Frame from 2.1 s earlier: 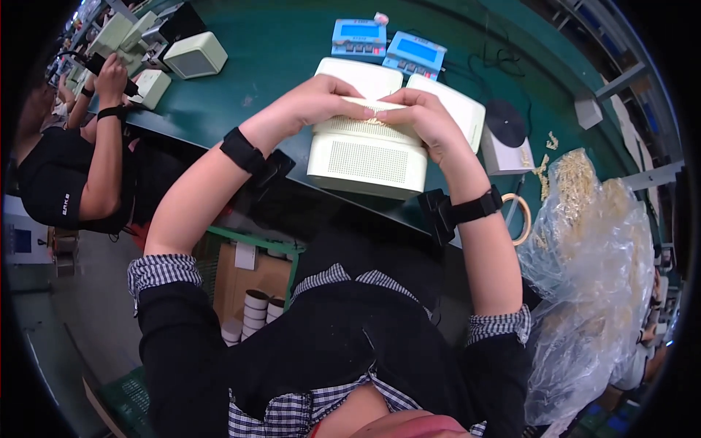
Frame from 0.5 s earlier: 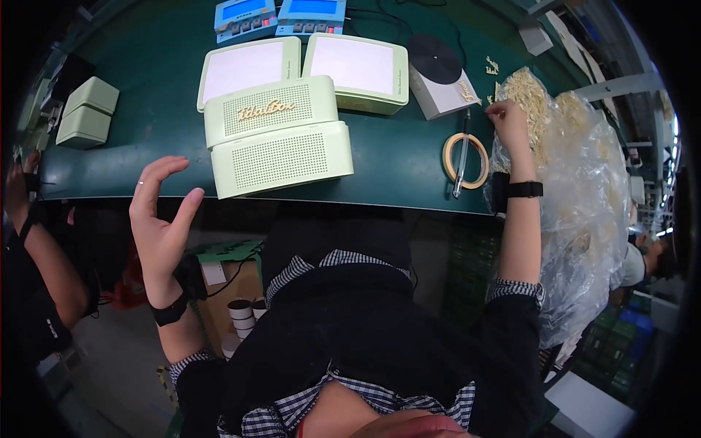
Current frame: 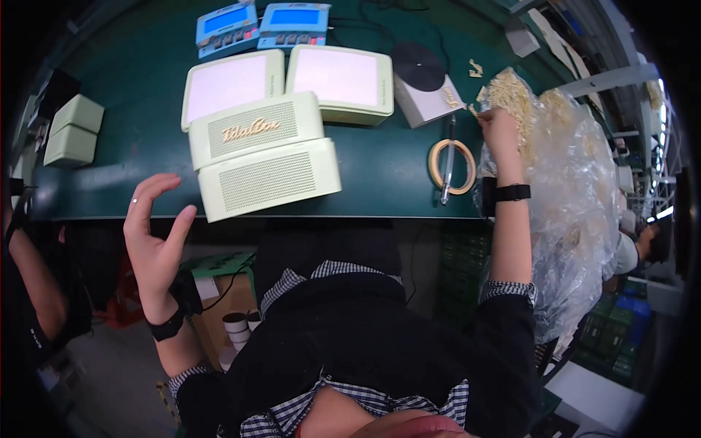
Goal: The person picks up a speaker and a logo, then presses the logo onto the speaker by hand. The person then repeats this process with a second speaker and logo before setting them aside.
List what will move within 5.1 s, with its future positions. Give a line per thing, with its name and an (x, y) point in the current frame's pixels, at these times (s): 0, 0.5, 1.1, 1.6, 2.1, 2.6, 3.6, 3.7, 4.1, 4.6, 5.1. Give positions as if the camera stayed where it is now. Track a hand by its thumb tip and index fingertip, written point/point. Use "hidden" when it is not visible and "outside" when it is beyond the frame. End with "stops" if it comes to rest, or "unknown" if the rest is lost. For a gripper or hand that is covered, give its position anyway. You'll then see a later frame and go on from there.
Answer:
pale green speaker: (256, 128) (256, 128) (256, 128) (256, 128) (257, 128) (258, 129) (260, 127) (258, 126) (269, 120) (280, 167) (283, 192)
pale green speaker: (269, 180) (269, 180) (269, 180) (269, 180) (283, 174) (283, 173) (284, 173) (283, 172) (291, 163) (318, 211) (350, 193)
gold script logo: (474, 111) (486, 99) (264, 175) (268, 179) (281, 179) (274, 180) (284, 179) (279, 179) (283, 169) hidden hidden
gold script logo: (251, 129) (251, 129) (251, 129) (251, 129) (254, 126) (257, 127) (261, 128) (261, 127) (267, 121) hidden hidden
left hand: (186, 210)/(174, 184) (184, 205)/(173, 180) (205, 209)/(190, 178) (221, 196)/(199, 154) (266, 180)/(215, 112) (272, 181)/(212, 116) (264, 166)/(200, 114) (258, 164)/(202, 115) (275, 170)/(222, 78) (291, 221)/(330, 203) (267, 218)/(289, 129)
right hand: (480, 119)/(481, 114) (485, 110)/(484, 102) (284, 182)/(270, 169) (287, 189)/(270, 171) (295, 167)/(313, 97) (286, 172)/(305, 101) (292, 166)/(309, 103) (293, 164)/(310, 103) (316, 141)/(333, 91) (328, 228)/(345, 118) (335, 220)/(346, 115)

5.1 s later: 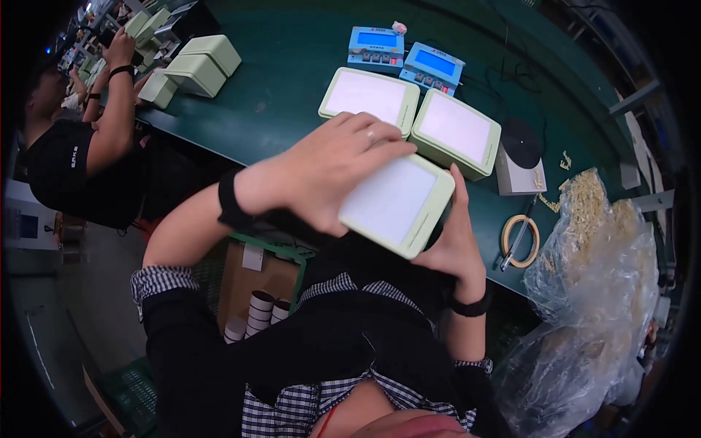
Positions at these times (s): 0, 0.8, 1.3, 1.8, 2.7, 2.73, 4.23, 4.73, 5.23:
pale green speaker: (389, 197) (296, 153) (268, 129) (270, 128) (265, 119) stops
pale green speaker: (433, 228) (418, 202) (418, 203) (420, 201) (422, 203) (422, 203) (422, 203) (422, 203) (403, 185)
pale green speaker: (369, 100) (369, 100) (369, 100) (369, 100) (376, 97) (378, 93) (440, 217) (503, 218) (519, 218)
left hand: (361, 214)/(413, 150) (286, 176)/(285, 119) (263, 157)/(262, 96) (265, 158)/(266, 95) (348, 130)/(401, 85) (345, 126)/(404, 85) (403, 226)/(457, 267) (408, 241)/(437, 178) (388, 221)/(405, 156)
right hand: (410, 245)/(454, 161) (418, 249)/(445, 169) (422, 251)/(443, 170) (426, 248)/(443, 166) (420, 245)/(434, 177) (420, 245)/(436, 178) (486, 250)/(427, 187) (541, 276)/(528, 224) (548, 262)/(519, 192)

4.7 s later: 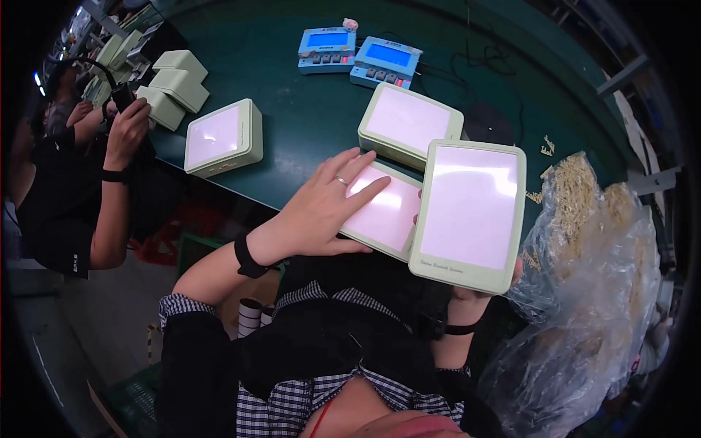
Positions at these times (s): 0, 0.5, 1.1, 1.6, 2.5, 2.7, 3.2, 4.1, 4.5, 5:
pale green speaker: (383, 208) (359, 189) (354, 188) (355, 189) (360, 199) stops
pale green speaker: (469, 216) (487, 214) (471, 222) (470, 232) (521, 273) (516, 279) (563, 281) (600, 167) (554, 79) (547, 78)
pale green speaker: (410, 125) (410, 125) (410, 125) (410, 125) (410, 125) (412, 128) (431, 106) (393, 85) (327, 88) (331, 96)
left hand: (366, 247)/(388, 180) (345, 228)/(354, 160) (344, 227)/(351, 163) (345, 233)/(351, 165) (410, 152)/(409, 79) (417, 177)/(440, 115) (414, 136)/(479, 86) (406, 137)/(444, 125) (341, 125)/(353, 106) (342, 121)/(355, 104)
right hand: (517, 276)/(497, 220) (521, 262)/(487, 184) (511, 251)/(470, 185) (496, 233)/(449, 188) (544, 278)/(520, 227) (542, 283)/(522, 234) (587, 312)/(584, 248) (631, 184)/(613, 155) (564, 65)/(554, 66) (562, 73)/(567, 75)

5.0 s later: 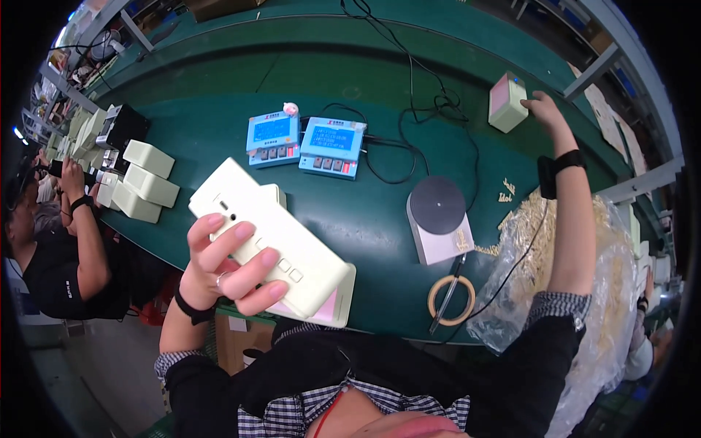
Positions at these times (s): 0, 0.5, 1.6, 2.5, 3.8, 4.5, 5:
pale green speaker: (272, 197) (272, 197) (272, 197) (272, 197) (272, 197) (272, 197) (228, 242)
pale green speaker: (326, 301) (326, 301) (326, 301) (326, 301) (326, 301) (332, 278) (340, 267)
pale green speaker: (507, 103) (512, 107) (522, 111) hidden (555, 128) stops
pale green speaker: (271, 239) (269, 255) (289, 241) (268, 236) (302, 252) (494, 327) (524, 313)
left hand: (285, 258)/(281, 280) (284, 272)/(275, 299) (307, 258)/(307, 288) (304, 249)/(314, 280) (327, 294)/(347, 327) (337, 309)/(347, 270) (253, 247)/(242, 191)
right hand: (522, 97)/(529, 95) (507, 104)/(519, 94) (525, 103)/(535, 99) unknown

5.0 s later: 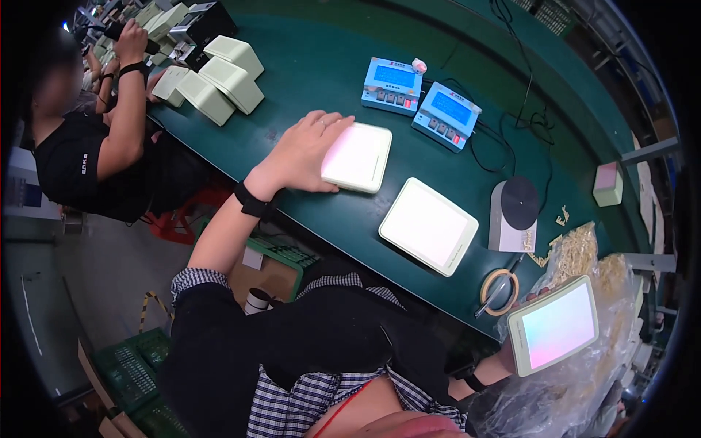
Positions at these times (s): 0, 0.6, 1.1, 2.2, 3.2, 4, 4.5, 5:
pale green speaker: (348, 157) (334, 201) (338, 154) (329, 149) (346, 148) (403, 182) (449, 268) (486, 274)
pale green speaker: (553, 325) (552, 310) (586, 260) (599, 188) (589, 191) stops
left hand: (337, 179)/(351, 118) (349, 216)/(346, 192) (307, 183)/(318, 117) (315, 181)/(313, 119) (322, 179)/(329, 117) (381, 185)/(405, 204) (418, 246)/(442, 297) (413, 235)/(430, 282)
right hand: (559, 332)/(566, 304) (528, 295)/(559, 277) (605, 284)/(600, 256) (607, 175)/(618, 176) (594, 190)/(611, 189) (531, 201)/(510, 160) (455, 292)/(425, 201) (451, 274)/(435, 214)

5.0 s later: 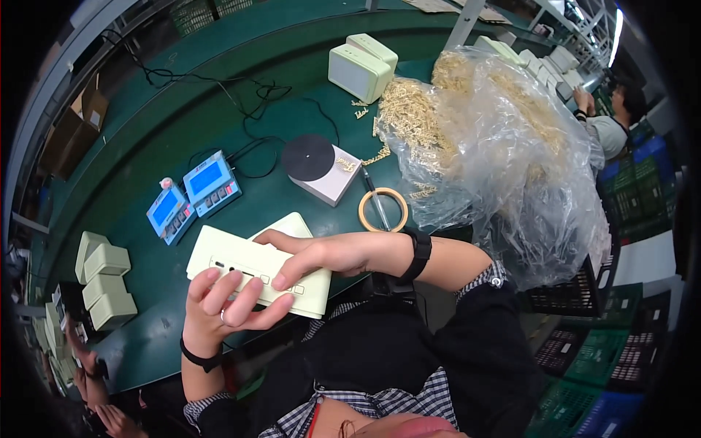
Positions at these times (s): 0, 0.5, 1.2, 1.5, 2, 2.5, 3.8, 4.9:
pale green speaker: (261, 272) (251, 263) (343, 172) (351, 174) (336, 181) (354, 178) (427, 165) (335, 88)
pair of pale green speakers: (108, 301) (108, 301) (108, 301) (108, 301) (108, 301) (106, 306) (172, 300) (188, 289)
left hand: (257, 284)/(286, 300) (237, 287)/(253, 281) (291, 294)/(263, 254) (289, 298)/(265, 255) (255, 316)/(221, 276) (98, 288)/(85, 310) (204, 324)/(165, 285) (206, 335)/(186, 283)
right hand: (278, 285)/(252, 256) (274, 267)/(247, 265) (384, 167)/(319, 172) (387, 170)/(320, 172) (387, 178)/(316, 179) (381, 176)/(326, 176) (469, 165)/(434, 148) (326, 79)/(335, 84)

